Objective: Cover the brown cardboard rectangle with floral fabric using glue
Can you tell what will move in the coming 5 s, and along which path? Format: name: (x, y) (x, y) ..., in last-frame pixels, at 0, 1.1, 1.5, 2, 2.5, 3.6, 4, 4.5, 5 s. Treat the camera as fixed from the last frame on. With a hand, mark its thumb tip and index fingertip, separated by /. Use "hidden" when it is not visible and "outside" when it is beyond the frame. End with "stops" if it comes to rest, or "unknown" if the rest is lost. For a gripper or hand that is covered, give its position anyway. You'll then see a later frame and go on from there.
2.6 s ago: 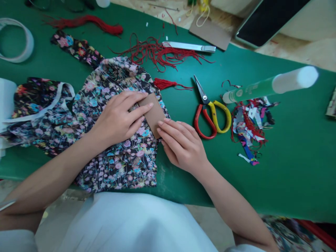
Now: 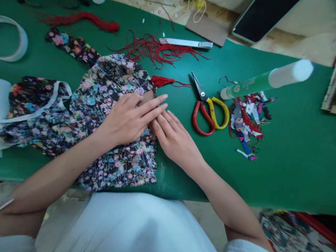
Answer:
brown cardboard rectangle: (150, 104) (155, 118) (156, 118) (155, 118) (155, 117) (151, 113) (155, 121) (155, 117) (157, 120)
black floral fabric: (113, 127) (113, 127) (113, 127) (113, 127) (113, 127) (110, 126) (110, 149) (112, 135) (116, 134)
left hand: (149, 119)/(166, 105) (149, 122)/(158, 99) (149, 125)/(157, 99) (149, 125)/(157, 99) (150, 124)/(165, 105) (136, 185)/(134, 190) (155, 120)/(148, 121) (153, 116)/(151, 113) (151, 118)/(162, 111)
right hand: (155, 130)/(147, 118) (163, 142)/(160, 136) (167, 149)/(166, 141) (167, 152)/(167, 143) (161, 150)/(159, 141) (161, 144)/(151, 139) (161, 145)/(151, 139) (159, 144)/(151, 138) (202, 112)/(210, 98)

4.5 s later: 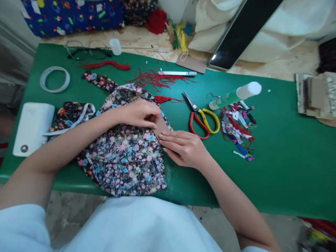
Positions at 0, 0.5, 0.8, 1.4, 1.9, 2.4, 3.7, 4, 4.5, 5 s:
scissors with red and yellow handles: (200, 115) (197, 114) (197, 116) (195, 165) (191, 160) (191, 159) (195, 164) (191, 161) (188, 160) (192, 150)
black floral fabric: (126, 142) (129, 141) (126, 141) (128, 137) (128, 136) stops
left hand: (158, 126)/(156, 124) (156, 127)/(164, 122) stops
right hand: (165, 148)/(158, 144) (196, 121)/(201, 110) (200, 125)/(202, 115) (189, 166)/(201, 165) (187, 161)/(198, 158) (187, 161)/(198, 158) (196, 163)/(206, 165) (191, 163)/(202, 165) (184, 163)/(196, 160) (186, 153)/(195, 149)

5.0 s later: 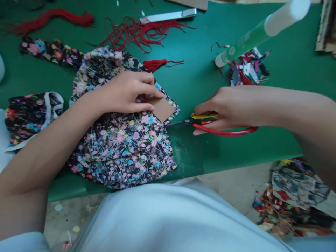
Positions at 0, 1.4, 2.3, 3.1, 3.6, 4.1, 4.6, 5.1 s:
scissors with red and yellow handles: (200, 123) (195, 109) (201, 126) (197, 130) (198, 117) (196, 114) (197, 121) (212, 141)
right hand: (194, 129)/(202, 121) (194, 121)/(200, 109) (198, 140)/(211, 120) (190, 144)/(205, 128) (194, 132)/(209, 117) (194, 129)/(207, 115) (193, 136)/(208, 123) (212, 156)/(222, 139)

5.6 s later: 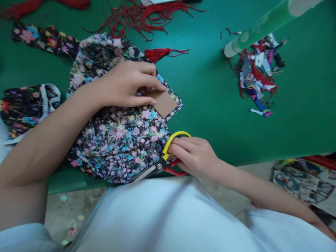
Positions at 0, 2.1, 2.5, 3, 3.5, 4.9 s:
scissors with red and yellow handles: (166, 160) (204, 116) (204, 113) (202, 109) (199, 107) (202, 119)
right hand: (175, 147)/(171, 154) (202, 121)/(207, 107) (201, 119)/(205, 109) (199, 111)/(204, 103) (188, 107)/(204, 100) (202, 118)/(212, 109)

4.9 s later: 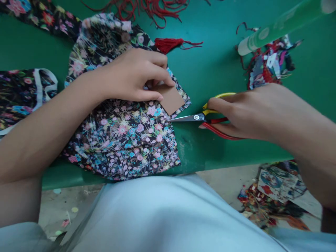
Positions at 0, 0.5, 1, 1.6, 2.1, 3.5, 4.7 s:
scissors with red and yellow handles: (207, 118) (206, 131) (207, 126) (207, 125) (208, 119) (207, 113) (202, 107)
left hand: (165, 96)/(171, 85) (166, 97)/(171, 86) (167, 96)/(171, 85) (165, 94)/(170, 84) (164, 93)/(170, 84) (164, 126)/(176, 90) (161, 127)/(173, 91)
right hand: (208, 118)/(218, 109) (207, 131)/(220, 130) (203, 131)/(224, 123) (201, 134)/(224, 120) (203, 133)/(218, 109) (193, 127)/(226, 119) (190, 119)/(217, 118)

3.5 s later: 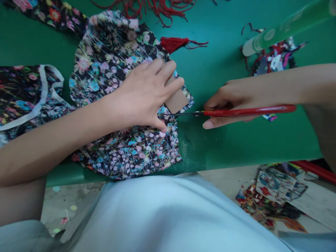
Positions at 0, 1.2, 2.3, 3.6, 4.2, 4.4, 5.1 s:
scissors with red and yellow handles: (211, 113) (205, 107) (203, 109) hidden (179, 151) (176, 155) (196, 159)
black floral fabric: (122, 105) (122, 105) (121, 105) (122, 105) (122, 113) (122, 113) (126, 114)
left hand: (167, 125)/(180, 90) (164, 126)/(177, 90) (162, 130)/(175, 88) (161, 129)/(175, 91) (167, 108)/(174, 86) (169, 100)/(173, 86) (167, 91)/(169, 92)
right hand: (197, 126)/(230, 120) (194, 119)/(220, 118) (204, 115)/(218, 123) unknown

